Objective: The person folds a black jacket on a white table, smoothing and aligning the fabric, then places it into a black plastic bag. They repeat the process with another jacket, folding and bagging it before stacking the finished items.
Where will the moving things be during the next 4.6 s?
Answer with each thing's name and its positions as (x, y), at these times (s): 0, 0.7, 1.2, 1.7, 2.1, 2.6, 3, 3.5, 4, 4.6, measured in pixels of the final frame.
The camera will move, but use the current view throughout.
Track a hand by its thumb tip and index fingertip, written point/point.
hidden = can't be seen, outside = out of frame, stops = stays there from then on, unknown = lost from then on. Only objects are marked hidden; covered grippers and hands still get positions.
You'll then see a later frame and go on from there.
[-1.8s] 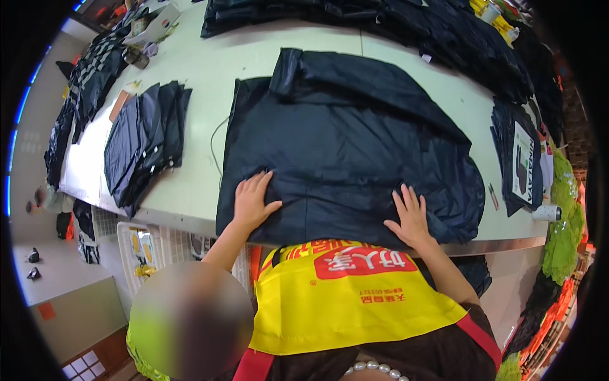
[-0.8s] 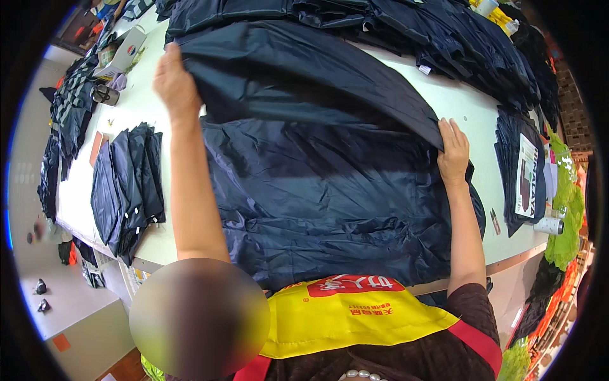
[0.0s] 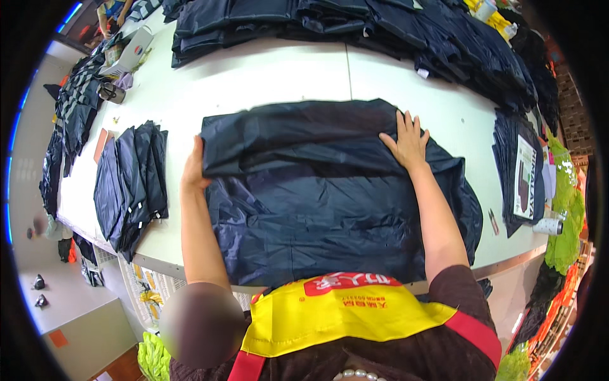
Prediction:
black jacket: (333, 190) (325, 185) (323, 191) (323, 192) (303, 237) (302, 252) (306, 255) (341, 205) (364, 192) (393, 200)
left hand: (194, 134)/(215, 130) (213, 115)/(209, 106) (267, 157)/(264, 139) (229, 132)/(211, 113) (190, 207)/(187, 204) (195, 262)/(194, 251) (220, 293)/(217, 277) (260, 250)/(243, 231) (248, 214)/(227, 211) (329, 203)/(315, 196)
right hand: (382, 136)/(401, 113) (386, 136)/(406, 115) (358, 152)/(367, 121) (403, 126)/(404, 113) (429, 221)/(423, 210) (402, 257)/(389, 246) (389, 280)/(381, 267) (439, 214)/(433, 196) (289, 229)/(283, 206) (301, 249)/(292, 234)

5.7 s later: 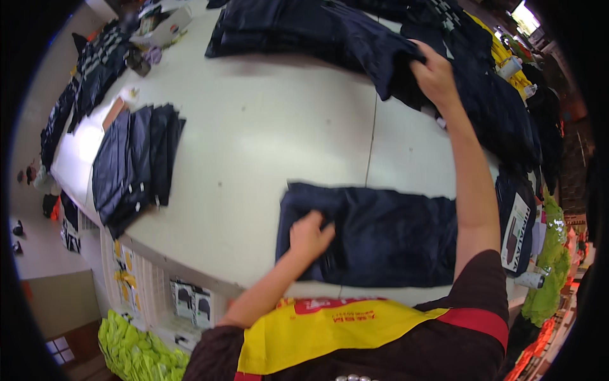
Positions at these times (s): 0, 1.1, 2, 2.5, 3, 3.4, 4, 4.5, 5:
black jacket: (381, 236) (396, 236) (372, 239) (332, 219) (302, 238) (317, 244) (326, 244) (332, 256) (360, 257)
folded black pants: (381, 52) (345, 224) (317, 227) hidden hidden hidden hidden hidden hidden
left hand: (331, 227)/(319, 222) (340, 244)/(342, 209) (353, 236)/(344, 202) (339, 323)/(346, 309) (330, 288)/(327, 264) (283, 292)/(290, 277) (291, 283)/(306, 266) (317, 270)/(313, 258) (205, 176)/(202, 168)
right hand: (407, 62)/(399, 45) (466, 230)/(478, 225) (410, 236)/(418, 218) (304, 270)/(290, 254) (324, 295)/(325, 281) (334, 230)/(370, 193) (340, 229)/(361, 209) (316, 248)/(330, 219) (354, 270)/(371, 234)

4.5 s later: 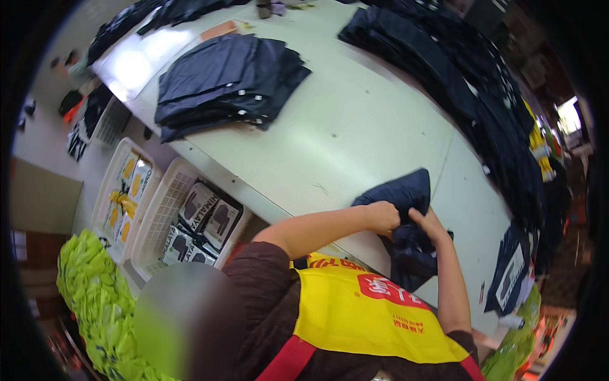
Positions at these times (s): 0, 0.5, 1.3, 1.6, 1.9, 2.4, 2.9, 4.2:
black jacket: (407, 229) (419, 241) (451, 269) (452, 273) (444, 266) (400, 250) (411, 262) (414, 254)
black zippered bag: (214, 78) (214, 78) (364, 186) (367, 193) (364, 192) (368, 172) (399, 178) (416, 196)
left hand: (387, 240)/(387, 229) (341, 117)/(340, 110) (380, 236)/(379, 228) (376, 231)/(378, 220) (373, 218)/(371, 214) (379, 213)/(379, 210) (397, 235)/(402, 234) (367, 271)/(375, 258)
right hand: (407, 214)/(412, 201) (415, 249)/(431, 227) (456, 274)/(458, 266) (453, 273)/(459, 262) (442, 271)/(449, 249) (403, 261)/(406, 237) (412, 245)/(416, 228) (424, 215)/(419, 207)

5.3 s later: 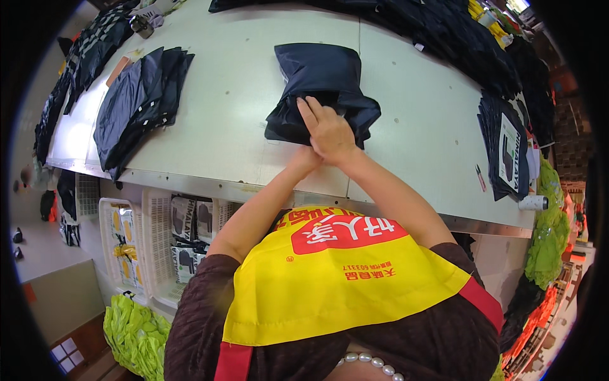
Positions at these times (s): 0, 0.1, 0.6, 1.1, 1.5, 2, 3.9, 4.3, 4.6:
black jacket: (328, 112) (350, 105) (352, 114) (357, 128) (366, 127) (372, 98) (298, 98) (283, 108) (301, 111)
black zippered bag: (319, 84) (324, 84) (320, 96) (322, 98) (325, 92) (322, 78) (321, 84) (316, 86) (317, 89)
left hand: (326, 148)/(322, 143) (334, 151)/(334, 153) (310, 117)/(306, 106) (315, 108)/(314, 103) (332, 95)/(330, 90) (336, 104)/(333, 100) (307, 133)/(303, 125) (297, 144)/(290, 140) (288, 146)/(281, 139)
right hand: (316, 128)/(305, 97) (320, 115)/(306, 91) (329, 130)/(328, 123) (331, 123)/(328, 118) (332, 111)/(330, 109) (313, 61)/(320, 59) (331, 110)/(310, 79) (306, 123)/(282, 92) (306, 137)/(292, 133)

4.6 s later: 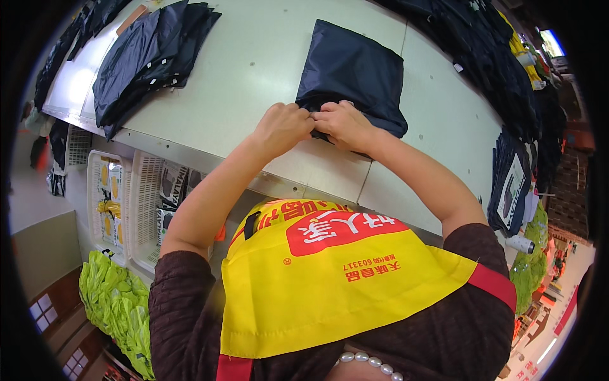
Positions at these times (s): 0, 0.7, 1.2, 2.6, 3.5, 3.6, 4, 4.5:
black jacket: (328, 103) (334, 103) (324, 115) hidden hidden hidden hidden hidden
black zippered bag: (352, 84) (345, 87) (351, 98) (354, 102) (356, 105) stops
left hand: (307, 138)/(301, 128) (375, 150)/(370, 146) (359, 166)/(355, 161) (364, 133)/(359, 128) (373, 139)/(367, 136) (373, 139)/(367, 135) (371, 140)/(363, 134) (375, 144)/(362, 137)
right hand: (328, 131)/(313, 124) (350, 103)/(348, 79) (359, 149)/(356, 147) (394, 139)/(397, 134) (399, 153)/(397, 157) (401, 153)/(398, 157) (406, 156)/(406, 159) (399, 151)/(400, 156)

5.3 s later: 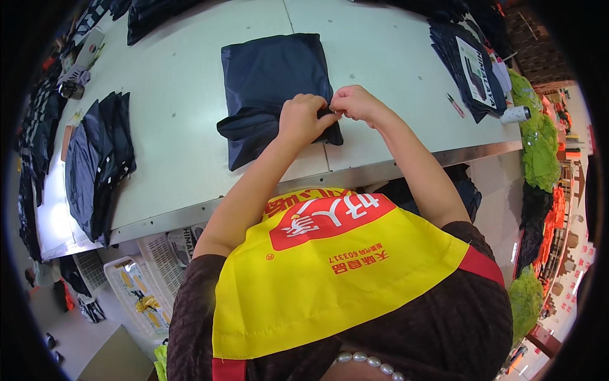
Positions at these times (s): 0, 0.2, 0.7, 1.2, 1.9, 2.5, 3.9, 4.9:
black zippered bag: (278, 95) (280, 94) (280, 93) (288, 95) (287, 93) (290, 89) (282, 82) (288, 90)
left hand: (331, 113)/(322, 109) (334, 111)/(326, 109) (324, 110)/(320, 108) (257, 113)/(253, 116) (246, 132)/(249, 130) (285, 147)/(276, 140) (267, 131)/(264, 128) (307, 120)/(301, 121)
right hand: (333, 106)/(335, 109) (338, 104)/(337, 110) (326, 113)/(329, 118) (342, 116)/(344, 119) (263, 125)/(256, 114) (283, 111)/(280, 104) (280, 122)/(280, 119) (315, 121)/(315, 110)

